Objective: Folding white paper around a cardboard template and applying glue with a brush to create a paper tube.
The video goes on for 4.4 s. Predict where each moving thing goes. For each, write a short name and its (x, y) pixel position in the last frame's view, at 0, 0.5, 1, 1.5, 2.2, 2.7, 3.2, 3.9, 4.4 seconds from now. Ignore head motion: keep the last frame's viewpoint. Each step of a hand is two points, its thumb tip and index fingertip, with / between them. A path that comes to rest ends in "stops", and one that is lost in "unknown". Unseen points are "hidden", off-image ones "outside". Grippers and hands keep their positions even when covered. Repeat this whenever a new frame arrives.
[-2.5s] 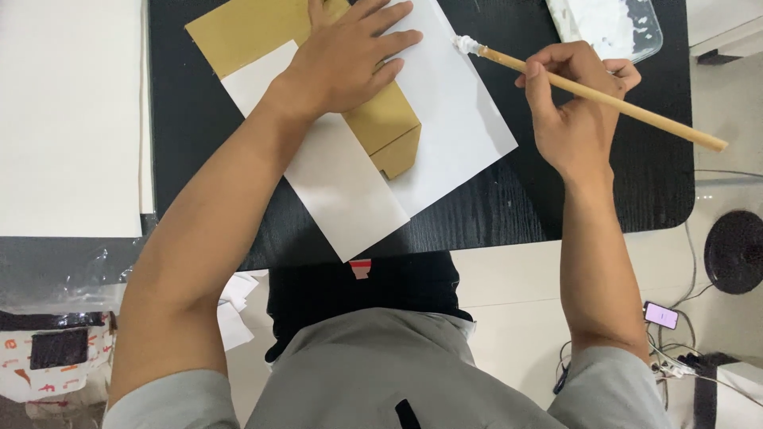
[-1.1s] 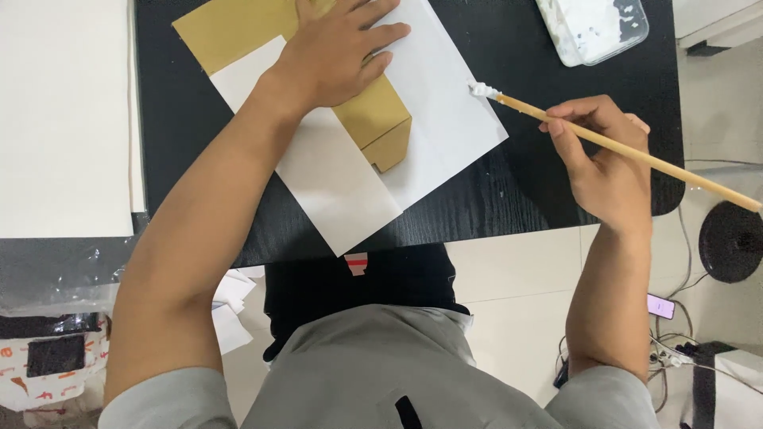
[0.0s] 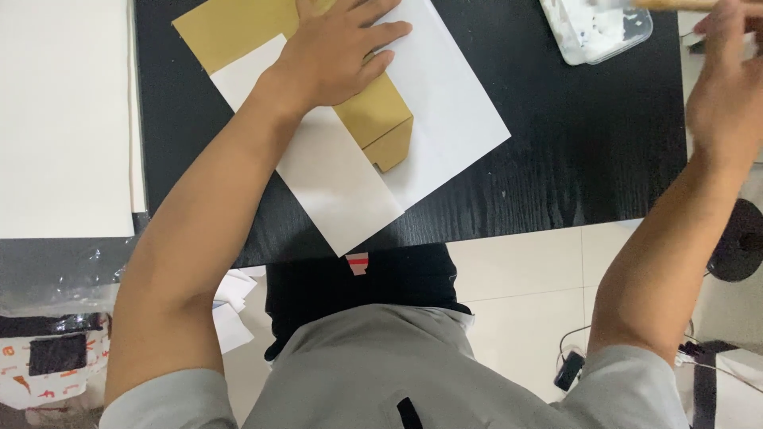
wooden-handled glue brush: (703, 4) (629, 65) (619, 62) (623, 80) (636, 123) (642, 144) (646, 158) (643, 80) (622, 63)
right hand: (727, 8)/(708, 26) (590, 54)/(589, 65) (563, 52)/(563, 60) (568, 68)/(570, 77) (576, 106)/(578, 111) (591, 118)/(583, 125) (596, 137)/(591, 141) (585, 69)/(588, 71) (539, 54)/(541, 61)

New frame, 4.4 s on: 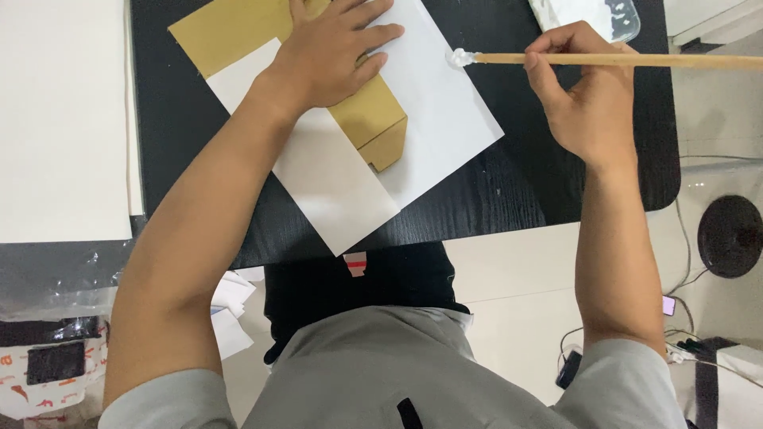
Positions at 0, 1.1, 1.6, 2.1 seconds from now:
wooden-handled glue brush: (610, 60) (669, 96) hidden hidden
right hand: (530, 52)/(532, 59) (639, 87)/(642, 81) unknown

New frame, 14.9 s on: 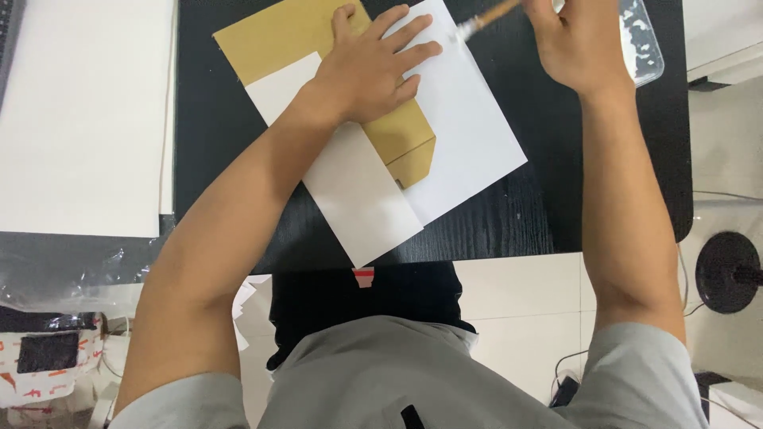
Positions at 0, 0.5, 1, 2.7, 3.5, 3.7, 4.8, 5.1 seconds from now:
wooden-handled glue brush: hidden hidden hidden hidden (682, 22) (677, 21) (570, 44) (573, 48)

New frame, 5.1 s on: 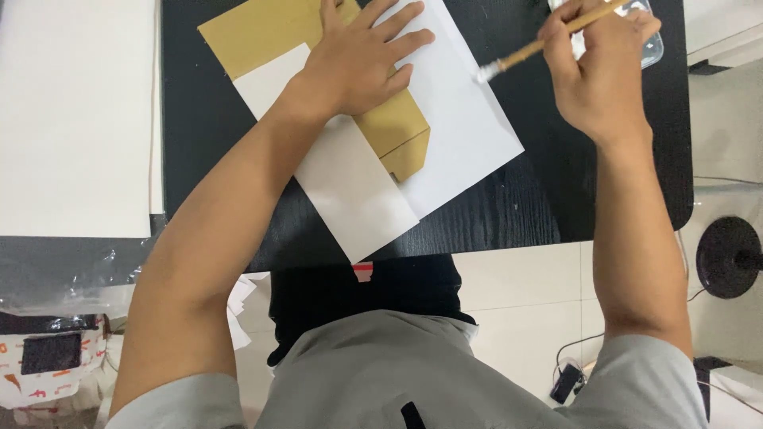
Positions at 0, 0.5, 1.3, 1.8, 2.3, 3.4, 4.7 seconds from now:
wooden-handled glue brush: (569, 29) (593, 34) (636, 43) (627, 53) (600, 63) (651, 113) (650, 136)

